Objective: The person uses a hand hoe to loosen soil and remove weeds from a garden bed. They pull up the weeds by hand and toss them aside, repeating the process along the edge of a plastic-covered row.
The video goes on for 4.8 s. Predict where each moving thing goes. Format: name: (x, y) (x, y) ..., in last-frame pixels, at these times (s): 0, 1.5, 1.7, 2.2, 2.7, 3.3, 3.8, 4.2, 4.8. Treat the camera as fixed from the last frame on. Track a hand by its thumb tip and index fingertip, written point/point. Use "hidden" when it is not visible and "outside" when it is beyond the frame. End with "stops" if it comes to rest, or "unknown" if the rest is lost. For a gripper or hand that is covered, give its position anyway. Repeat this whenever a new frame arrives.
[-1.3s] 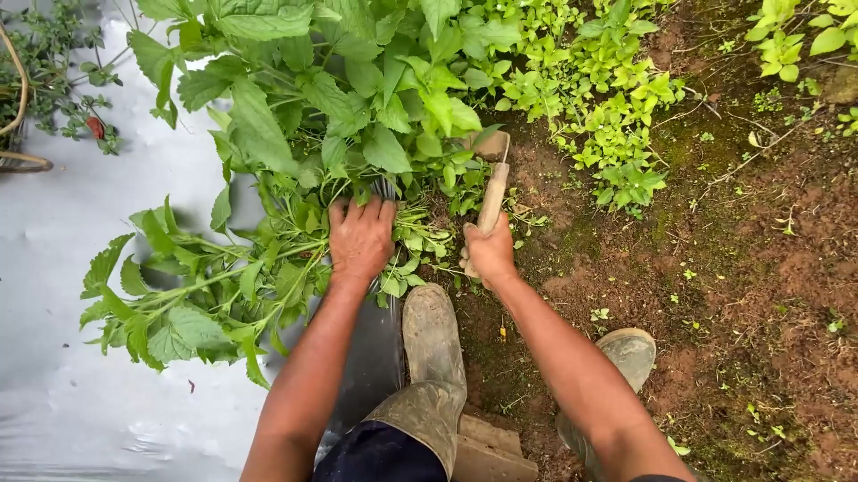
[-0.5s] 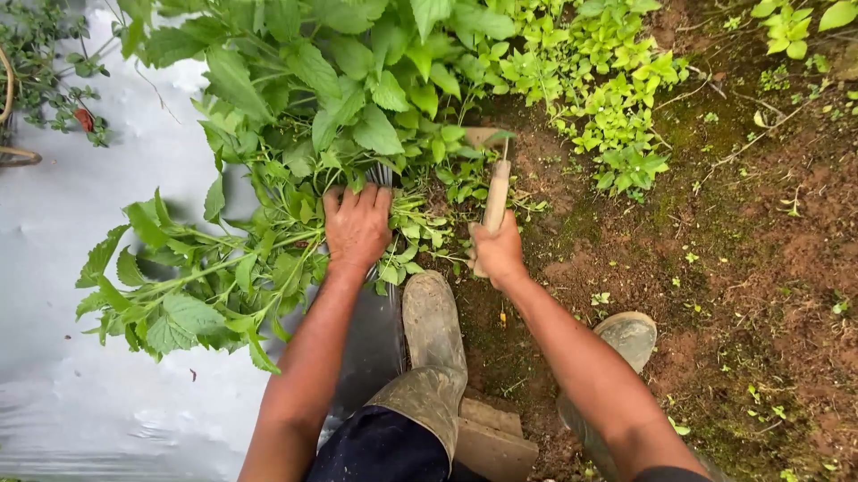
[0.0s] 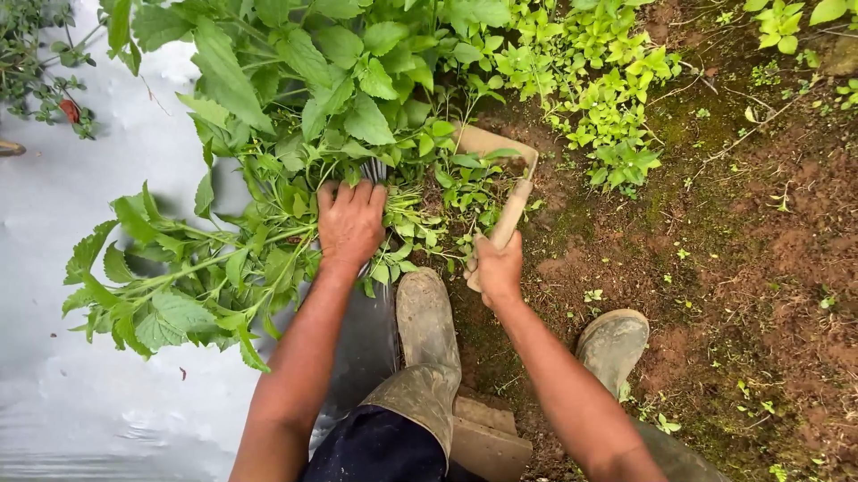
hand hoe with wooden handle: (516, 195) (481, 215) (508, 190) (489, 107) (501, 135) (497, 197) (497, 209) (496, 203) (487, 135)
bunch of leafy green weeds: (235, 265) (240, 189) (237, 190) (231, 229) (228, 230) (228, 218) (267, 164) (243, 157) (230, 185)
left hand: (371, 198)/(375, 201) (421, 167)/(423, 160) (393, 170)/(385, 166) (382, 163)/(380, 162) (373, 170)/(379, 168) (387, 177)/(392, 179) (430, 167)/(463, 152) (392, 160)/(389, 159) (374, 154)/(368, 149)
right hand: (478, 236)/(489, 229) (456, 260)/(465, 252) (475, 228)/(482, 224) (455, 150)/(467, 145) (465, 172)/(480, 171) (467, 235)/(476, 234) (467, 250)/(476, 247) (471, 247)/(480, 244) (458, 183)/(467, 175)

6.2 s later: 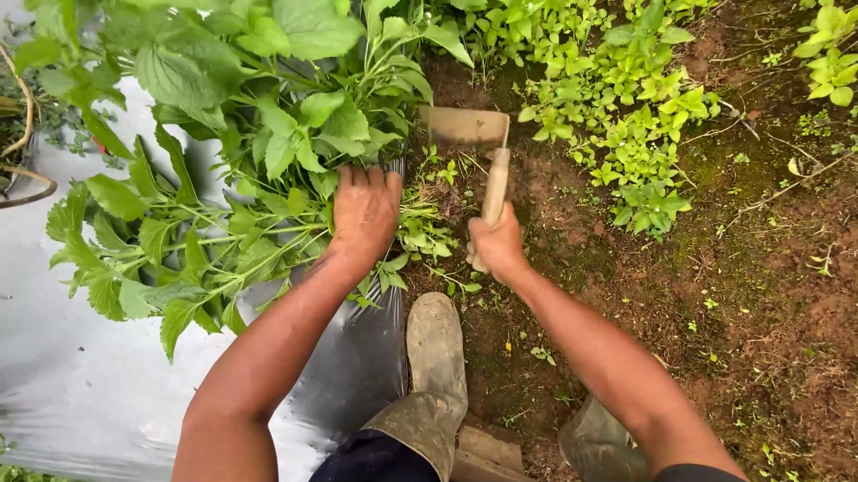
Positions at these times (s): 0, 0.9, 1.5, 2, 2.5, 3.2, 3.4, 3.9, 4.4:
hand hoe with wooden handle: (497, 166) (497, 174) (540, 136) (519, 147) (538, 162) (525, 172) (535, 165) (495, 195) (545, 174)
bunch of leafy green weeds: (235, 221) (277, 179) (272, 177) (260, 185) (254, 182) (254, 195) (252, 204) (248, 200) (249, 214)
left hand: (385, 196)/(376, 193) (367, 120)/(411, 78) (379, 150)/(395, 137) (403, 192)/(407, 185) (399, 188)/(404, 181) (400, 214)/(403, 209) (397, 213)/(401, 205) (381, 225)/(396, 207) (410, 220)/(411, 219)
right hand: (474, 222)/(482, 208) (471, 227)/(489, 206) (496, 180)/(508, 167) (491, 202)/(500, 188) (503, 214)/(515, 199) (500, 229)/(507, 216) (483, 216)/(495, 202) (478, 248)/(485, 235) (496, 228)/(506, 214)

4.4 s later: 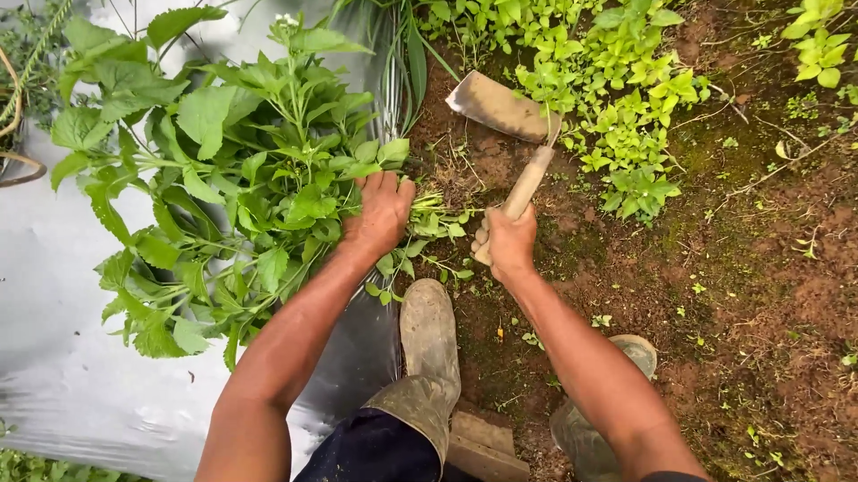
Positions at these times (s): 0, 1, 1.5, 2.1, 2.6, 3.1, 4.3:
hand hoe with wooden handle: (536, 161) (489, 183) (513, 165) (516, 275) (594, 292) stops
bunch of leafy green weeds: (241, 201) (272, 240) (280, 239) (312, 229) (417, 188) (432, 172) (431, 155)
left hand: (402, 207)/(403, 206) (389, 274)/(403, 266) (403, 276)/(410, 269) (437, 281)/(445, 277) (461, 273)/(517, 268) (490, 248)/(534, 263) (471, 241)/(492, 254)
right hand: (487, 214)/(497, 201) (469, 239)/(477, 223) (487, 225)/(497, 211) (503, 330)/(514, 315) (557, 330)/(566, 325) (548, 325)/(555, 321) (551, 322)/(557, 324)

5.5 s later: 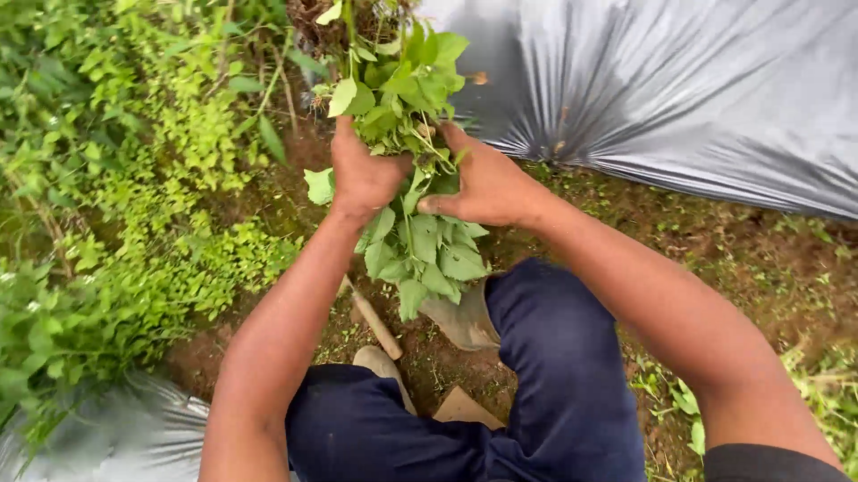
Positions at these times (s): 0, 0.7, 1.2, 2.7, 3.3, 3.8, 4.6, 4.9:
bunch of leafy green weeds: (405, 154) (798, 303) outside (743, 421) stops
left hand: (413, 157)/(368, 107) outside/(846, 234) outside (718, 463)/(720, 437) outside (612, 441)/(615, 392) (603, 410)/(615, 357) (594, 381)/(600, 331)
right hand: (417, 201)/(440, 121) (694, 353)/(697, 373) outside (696, 380)/(725, 358) (636, 353)/(646, 340) (629, 314)/(637, 326) (672, 282)/(675, 289) (742, 222)/(744, 227)

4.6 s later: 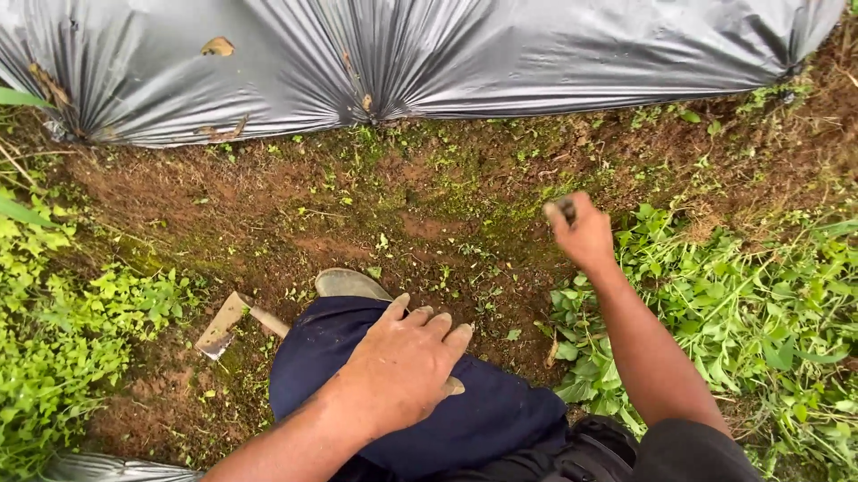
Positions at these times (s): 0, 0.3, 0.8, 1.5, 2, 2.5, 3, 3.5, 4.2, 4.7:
left hand: (461, 390)/(468, 328) (444, 364)/(447, 306) (463, 363)/(466, 312) (483, 358)/(483, 306) (493, 356)/(496, 305) (497, 355)/(504, 301) (501, 357)/(505, 302) (500, 339)/(487, 299) (150, 372)/(142, 361) (190, 363)/(184, 343)
right hand: (549, 206)/(555, 211) (598, 122)/(603, 127) (677, 142)/(695, 131) (640, 120)/(643, 134) (619, 139)/(636, 149) (686, 160)/(706, 165) (608, 172)/(635, 182) (633, 185)/(644, 196) (350, 230)/(344, 225) (303, 301)/(301, 288)

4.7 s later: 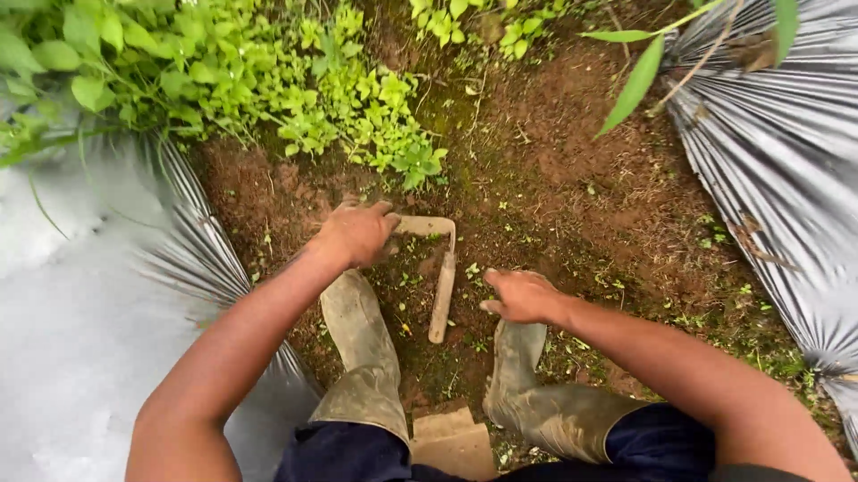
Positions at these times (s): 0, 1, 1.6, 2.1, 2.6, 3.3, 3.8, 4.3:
hand hoe with wooden handle: (445, 261) (454, 220) (467, 269) (464, 256) (464, 249) (465, 264) (477, 276) (446, 178)
left hand: (386, 255)/(392, 226) (379, 264)/(375, 260) (401, 208)/(440, 189) (396, 186)/(404, 180) (388, 194)/(401, 181) (361, 220)/(372, 211) (411, 248)/(418, 242) (371, 195)/(378, 186)
right hand: (490, 307)/(490, 287) (448, 210)/(457, 217) (452, 273)/(453, 278) (445, 259)/(457, 262) (444, 253)/(454, 254) (445, 270)/(453, 273) (449, 295)/(458, 299) (411, 202)/(434, 202)

